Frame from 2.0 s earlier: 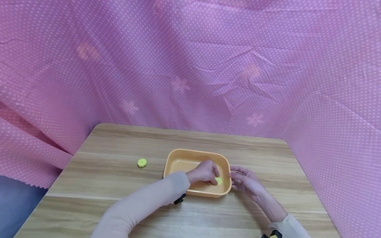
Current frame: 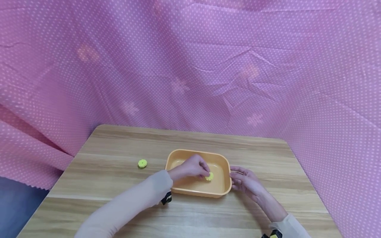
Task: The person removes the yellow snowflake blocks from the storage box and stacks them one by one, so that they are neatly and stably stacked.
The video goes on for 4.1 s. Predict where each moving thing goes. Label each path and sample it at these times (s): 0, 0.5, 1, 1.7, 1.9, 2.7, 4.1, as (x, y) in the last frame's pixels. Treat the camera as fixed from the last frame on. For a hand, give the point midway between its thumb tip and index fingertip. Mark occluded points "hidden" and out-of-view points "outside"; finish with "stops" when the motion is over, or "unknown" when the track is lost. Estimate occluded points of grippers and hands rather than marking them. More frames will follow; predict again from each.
yellow snowflake block: (210, 177) (200, 173) (186, 165) (163, 157) (156, 157) (143, 160) (143, 162)
left hand: (207, 175) (197, 171) (182, 162) (159, 155) (152, 154) (138, 159) (139, 161)

